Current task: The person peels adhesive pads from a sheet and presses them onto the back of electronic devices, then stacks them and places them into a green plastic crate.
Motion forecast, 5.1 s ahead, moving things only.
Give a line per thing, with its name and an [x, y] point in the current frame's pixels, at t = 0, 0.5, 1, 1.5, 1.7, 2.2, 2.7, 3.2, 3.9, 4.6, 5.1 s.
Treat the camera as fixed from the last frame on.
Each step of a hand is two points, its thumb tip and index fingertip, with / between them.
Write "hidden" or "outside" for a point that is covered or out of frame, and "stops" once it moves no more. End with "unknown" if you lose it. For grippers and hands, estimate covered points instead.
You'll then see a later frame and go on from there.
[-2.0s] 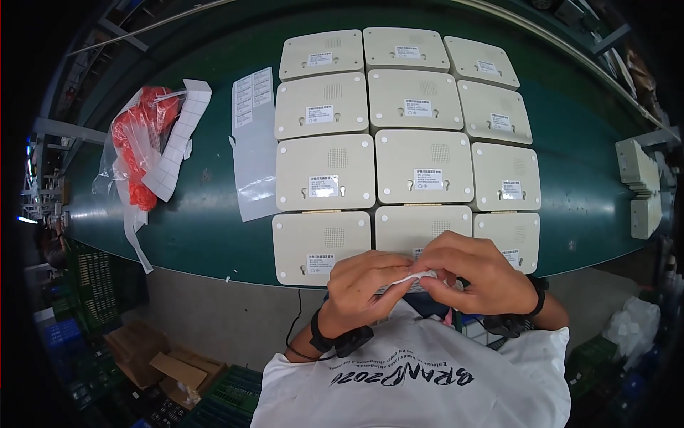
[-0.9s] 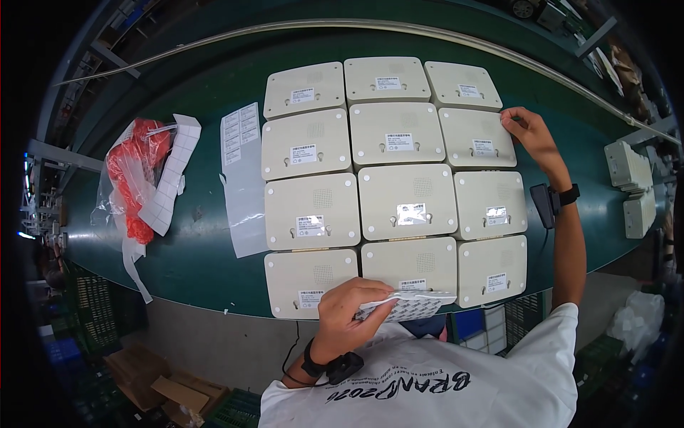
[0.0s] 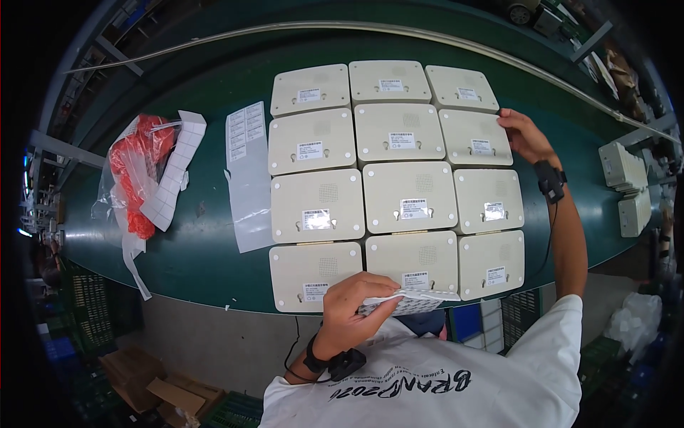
nearly used-up adhesive pad sheet: [415, 302] [385, 307] [368, 319] [367, 322] [338, 306] [341, 294] [343, 290] [336, 299] [321, 312] [323, 301] [336, 290]
left hand: [395, 298]/[388, 291] [358, 301]/[351, 307] [352, 304]/[337, 302] [350, 308]/[331, 303] [334, 292]/[315, 287] [330, 277]/[313, 273] [330, 276]/[315, 271] [324, 285]/[310, 281] [309, 294]/[291, 295] [317, 282]/[295, 282] [320, 276]/[303, 273]
right hand: [500, 116]/[499, 120] [401, 310]/[385, 300] [370, 312]/[351, 303] [364, 312]/[342, 303] [345, 293]/[331, 288] [303, 90]/[304, 90] [290, 100]/[291, 98] [287, 98]/[294, 89] [328, 301]/[316, 289] [327, 285]/[318, 277] [302, 71]/[306, 72]

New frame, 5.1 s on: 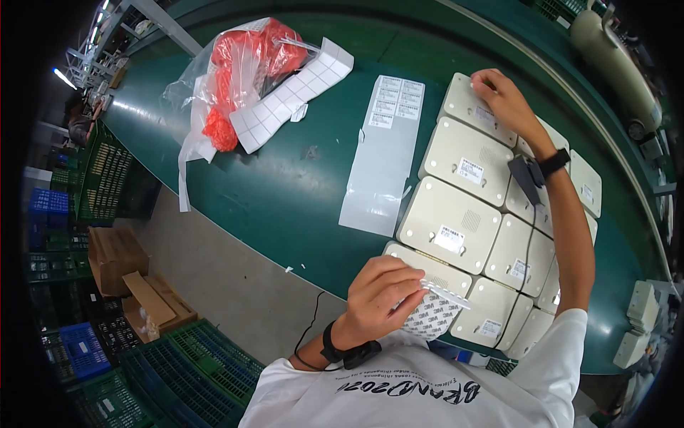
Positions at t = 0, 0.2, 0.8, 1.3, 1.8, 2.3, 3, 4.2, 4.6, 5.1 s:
nearly used-up adhesive pad sheet: [434, 310] [435, 310] [432, 312] [422, 320] [425, 336] [431, 322] [433, 316] [435, 331] [434, 337] [431, 327]
left hand: [418, 288]/[416, 284] [419, 289]/[417, 283] [419, 293]/[417, 286] [410, 301]/[410, 299] [422, 316]/[422, 308] [424, 302]/[420, 297] [422, 295]/[421, 289] [420, 314]/[426, 316] [421, 318]/[427, 321] [423, 312]/[423, 312]
right hand: [476, 84]/[474, 85] [461, 74]/[463, 77] [462, 74]/[466, 75] [437, 307]/[433, 299] [437, 329]/[432, 313] [449, 302]/[451, 288] [513, 104]/[512, 104] [445, 326]/[441, 317] [441, 329]/[439, 322] [440, 318]/[444, 313]

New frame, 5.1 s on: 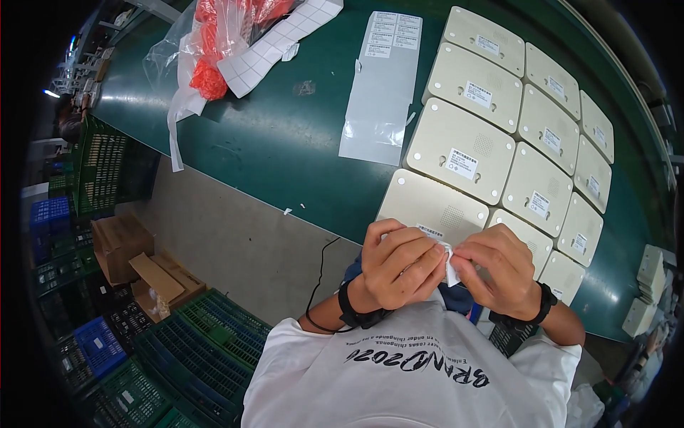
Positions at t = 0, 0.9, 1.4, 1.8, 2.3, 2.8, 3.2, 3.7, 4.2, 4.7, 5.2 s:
nearly used-up adhesive pad sheet: [449, 267] [454, 259] [455, 258] [450, 275] [447, 292] [460, 279] [458, 264] [459, 263] [461, 264] [461, 262] [466, 280]
left hand: [438, 251]/[440, 249] [435, 239]/[441, 234] [436, 239]/[441, 233] [435, 256]/[455, 251] [431, 277]/[434, 287] [449, 270]/[454, 272] [446, 243]/[451, 241] [448, 246]/[450, 239] [449, 248]/[452, 242] [447, 247]/[453, 240] [446, 269]/[460, 262]
right hand: [458, 258]/[463, 251] [524, 69]/[525, 72] [521, 68]/[525, 71] [519, 63]/[526, 65] [466, 287]/[462, 277] [473, 286]/[470, 279] [562, 98]/[558, 95] [533, 77]/[532, 73] [536, 79]/[534, 76] [539, 82]/[531, 74] [513, 206]/[502, 195]

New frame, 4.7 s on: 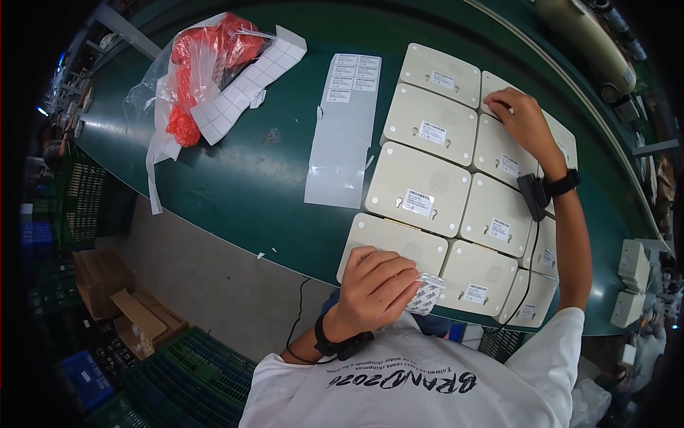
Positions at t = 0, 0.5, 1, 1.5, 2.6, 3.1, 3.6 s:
nearly used-up adhesive pad sheet: [425, 293] [430, 310] [429, 313] [432, 298] [433, 295] [433, 294] [427, 306]
left hand: [412, 280]/[415, 274] [411, 300]/[422, 294] [419, 308]/[426, 300] [419, 289]/[423, 281] [414, 290]/[420, 280] [415, 288]/[423, 278] [416, 300]/[424, 299]
right hand: [496, 108]/[488, 101] [470, 236]/[458, 228] [437, 322]/[435, 310] [451, 290]/[456, 277] [489, 75]/[488, 74] [500, 92]/[486, 77] [478, 201]/[466, 191]

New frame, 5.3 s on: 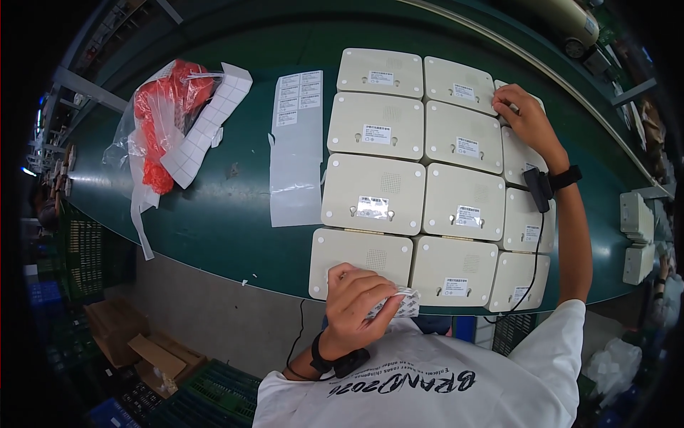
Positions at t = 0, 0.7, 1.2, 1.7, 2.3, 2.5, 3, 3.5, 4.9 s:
nearly used-up adhesive pad sheet: [404, 304] [199, 240] [163, 117] [191, 133] stops
full white adhesive pad sheet: hidden hidden hidden hidden hidden hidden [343, 373] [294, 277] [350, 245]
left hand: [395, 294]/[392, 291] [85, 192]/[85, 189] [182, 184]/[182, 179] [231, 193]/[227, 188] [258, 199]/[255, 190] [301, 231]/[283, 192] [273, 393]/[328, 335] [297, 346]/[307, 303] [419, 318]/[423, 296]
right hand: [498, 105]/[497, 104] [512, 124]/[497, 105] [498, 124]/[493, 106] unknown

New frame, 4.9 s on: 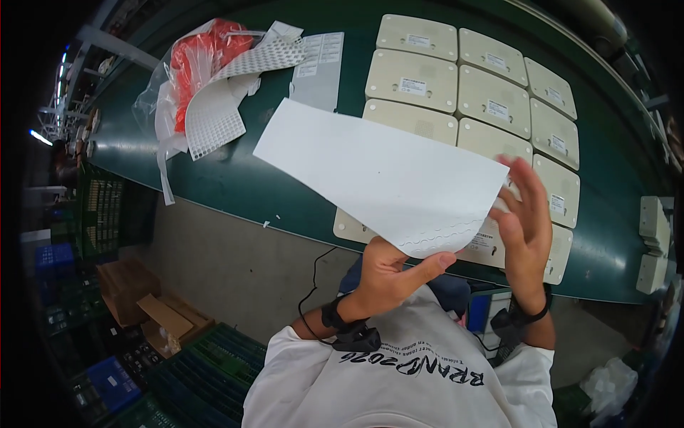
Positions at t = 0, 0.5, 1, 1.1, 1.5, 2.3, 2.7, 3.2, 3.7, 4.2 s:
full white adhesive pad sheet: [385, 177] [358, 357] [452, 296] [452, 294] [450, 292] [449, 229] [450, 237] [451, 238] [450, 236] [454, 228]
left hand: [446, 264]/[451, 241] [356, 354]/[361, 329] [435, 300]/[447, 269] [439, 296]/[453, 268] [438, 286]/[453, 268] [422, 229]/[433, 197] [415, 241]/[425, 216] [415, 243]/[425, 216] [416, 241]/[425, 214] [429, 228]/[440, 206]
right hand: [513, 206]/[521, 168] [427, 331]/[401, 323] [469, 284]/[476, 268] [465, 282]/[473, 265] [465, 279]/[468, 263] [513, 68]/[510, 66] [525, 60]/[522, 61] [520, 60]/[517, 60] [523, 60]/[521, 61] [501, 167]/[485, 157]

